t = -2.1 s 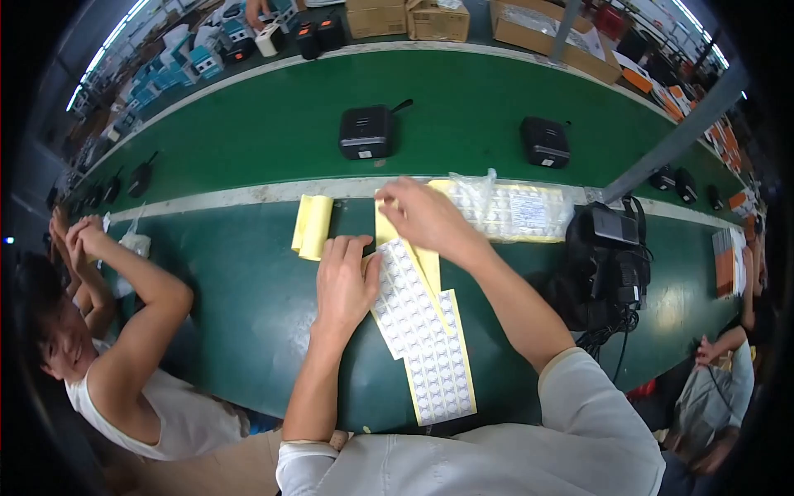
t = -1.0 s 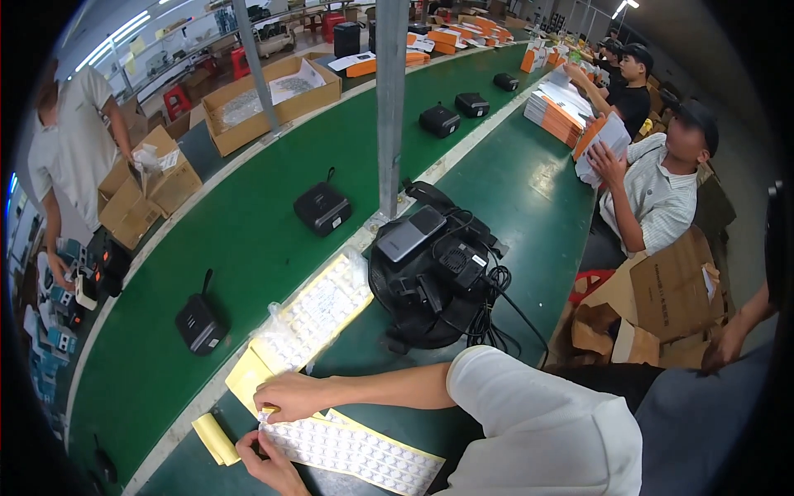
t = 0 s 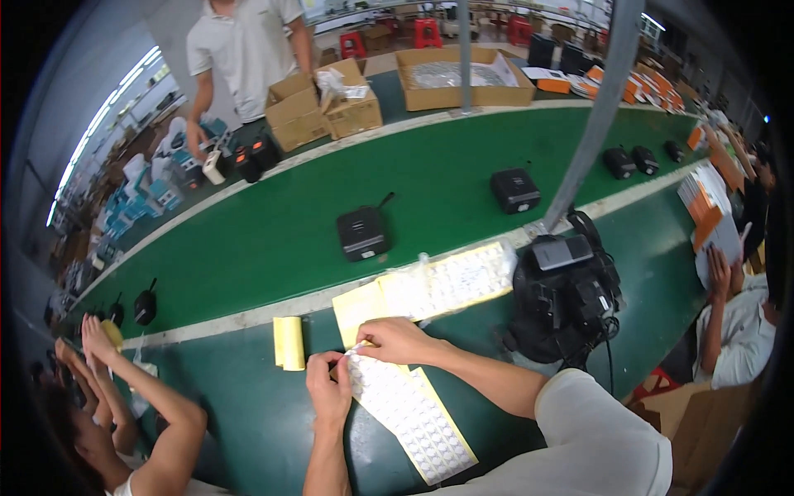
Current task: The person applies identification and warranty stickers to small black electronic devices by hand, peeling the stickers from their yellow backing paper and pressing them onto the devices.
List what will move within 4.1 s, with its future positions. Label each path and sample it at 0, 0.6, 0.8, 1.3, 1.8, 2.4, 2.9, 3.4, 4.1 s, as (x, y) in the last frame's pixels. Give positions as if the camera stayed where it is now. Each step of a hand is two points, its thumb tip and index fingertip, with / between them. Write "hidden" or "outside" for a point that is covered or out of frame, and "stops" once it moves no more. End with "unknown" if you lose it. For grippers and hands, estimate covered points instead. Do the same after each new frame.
right hand: (359, 353)/(364, 344) (366, 352)/(372, 343) (371, 348)/(379, 340) stops

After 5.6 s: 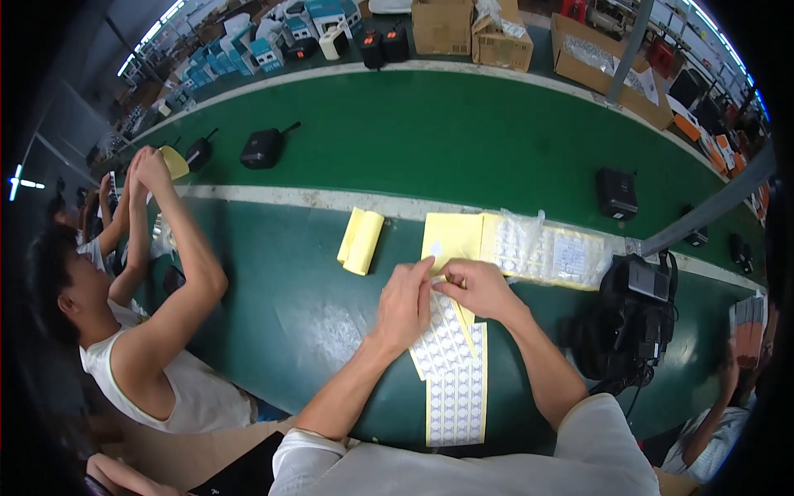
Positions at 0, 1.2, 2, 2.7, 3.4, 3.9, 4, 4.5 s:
white sticker sheet on yellow backing: (442, 337) (440, 319) (440, 314) (439, 330) stops
small white sticker: (435, 249) (404, 237) (402, 232) (394, 265) (408, 284) (409, 293) (409, 293) hidden
small white sticker: hidden hidden hidden hidden (402, 263) (412, 273) (412, 272) (433, 284)
left hand: (426, 283)/(429, 258) (409, 284)/(373, 240) (409, 278)/(365, 234) (386, 272)/(360, 243) (395, 275)/(388, 269) (400, 277)/(399, 274) (402, 276)/(401, 273) (422, 284)/(420, 282)
right hand: (436, 288)/(450, 285) (435, 282)/(439, 276) (438, 277)/(444, 281) (433, 296)/(438, 286) (436, 287)/(436, 273) (443, 279)/(441, 270) (443, 278)/(442, 269) (443, 286)/(446, 279)

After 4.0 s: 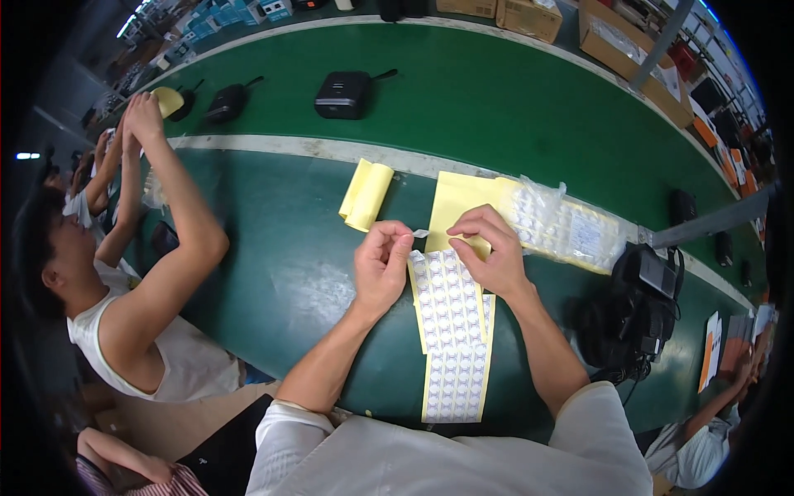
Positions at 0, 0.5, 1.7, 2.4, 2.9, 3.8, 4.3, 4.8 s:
small black device with strap: (342, 94) (342, 94) (342, 94) (405, 91) (420, 94) (446, 111) (462, 111) (567, 149)
small white sticker: (416, 255) hidden (358, 153) (394, 125) (412, 126) (372, 157) (372, 179) (361, 176)
small white sticker: (421, 233) (456, 242) (367, 126) (402, 110) (417, 111) (444, 136) (505, 152) (564, 173)
left hand: (409, 236)/(408, 234) (430, 246)/(429, 245) (348, 127)/(353, 135) (393, 104)/(391, 115) (411, 103)/(409, 114) (364, 155)/(353, 143) (364, 179)/(354, 167) (354, 175)/(342, 161)
right hand: (453, 243)/(454, 233) (453, 251)/(458, 244) (420, 130)/(422, 86) (411, 98)/(419, 76) (425, 101)/(433, 78) (451, 136)/(454, 89) (456, 126)/(466, 83) (364, 166)/(370, 163)

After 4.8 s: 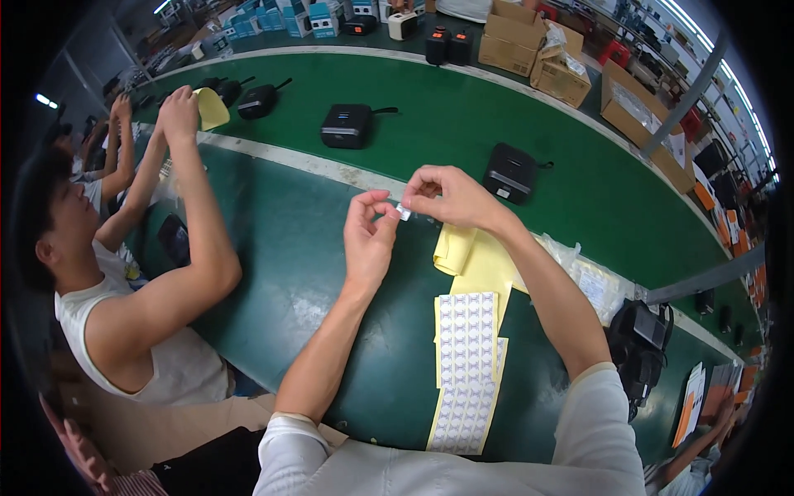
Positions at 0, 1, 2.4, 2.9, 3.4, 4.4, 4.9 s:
small black device with strap: (347, 125) (347, 125) (409, 129) (419, 132) (444, 139) (576, 199) (576, 199)
small white sticker: (403, 212) (399, 199) (402, 141) (417, 145) (440, 154) (560, 213) (560, 213)
left hand: (397, 210)/(386, 193) (397, 200)/(397, 207) (399, 144)/(402, 148) (413, 145)/(413, 152) (418, 147)/(417, 167) (447, 305)/(440, 287) (437, 302)/(431, 292)
right hand: (409, 202)/(413, 201) (405, 194)/(411, 198) (414, 142)/(424, 117) (429, 145)/(437, 120) (441, 163)/(446, 127) (477, 303)/(484, 284) (474, 306)/(484, 295)

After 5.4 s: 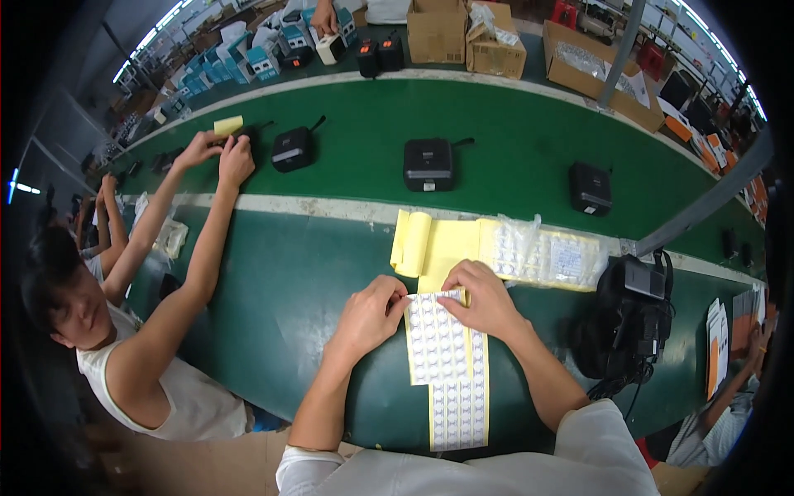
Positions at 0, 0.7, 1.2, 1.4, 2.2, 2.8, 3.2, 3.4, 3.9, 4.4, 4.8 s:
small black device with strap: (293, 149) (293, 149) (293, 149) (293, 149) (293, 149) (293, 149) (293, 149) (293, 149) (293, 149) (355, 140) (370, 138)
small white sticker: hidden hidden hidden hidden hidden hidden hidden hidden (369, 191) (380, 165) (390, 156)
left hand: (406, 301)/(400, 294) (405, 301)/(400, 297) (406, 293)/(403, 290) (412, 287)/(407, 283) (413, 285)/(408, 283) (411, 285)/(406, 280) (411, 284)/(405, 281) (400, 281)/(397, 279) (365, 189)/(368, 198) (375, 164)/(379, 169) (384, 155)/(389, 160)
right hand: (444, 299)/(453, 290) (440, 302)/(447, 292) (446, 302)/(452, 292) (447, 302)/(452, 292) (453, 298)/(453, 287) (451, 297)/(453, 288) (457, 293)/(460, 286) (460, 272)/(463, 265) (399, 168)/(396, 126) (389, 150)/(398, 125) (398, 146)/(410, 124)

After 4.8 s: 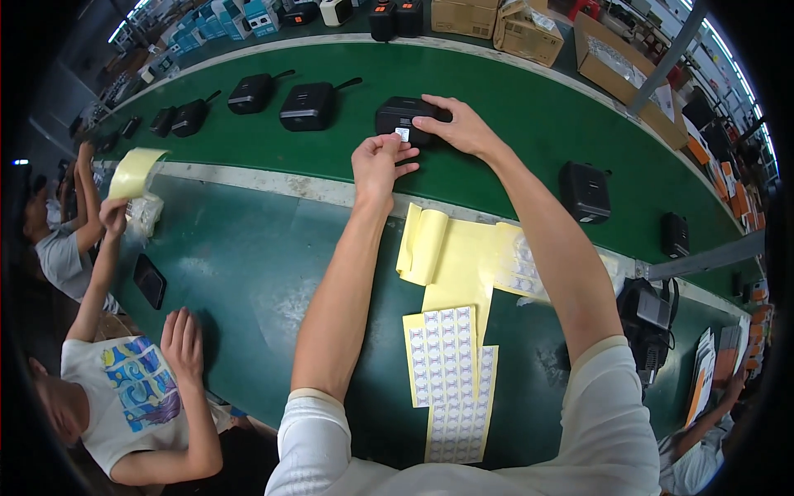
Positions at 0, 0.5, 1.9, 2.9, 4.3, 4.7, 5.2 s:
small black device with strap: (406, 120) (425, 131) (555, 184) stops
small black device with strap: (308, 105) (308, 105) (308, 105) (382, 126) (436, 145) (434, 148) (462, 146)
small white sticker: (402, 134) (422, 142) hidden hidden hidden (563, 230) (563, 230)
small white sticker: hidden hidden hidden (383, 142) (431, 169) (434, 172) hidden
left hand: (395, 132)/(399, 138) (417, 136)/(410, 149) (417, 327)/(416, 322) (378, 140)/(381, 146) (393, 155)/(391, 166) (403, 276)/(401, 274) (449, 314)/(446, 306)
right hand: (413, 123)/(426, 99) (431, 130)/(442, 104) (408, 138)/(404, 121) (391, 127)/(398, 104) (448, 165)/(449, 120) (436, 147)/(446, 108) (420, 164)/(418, 153)

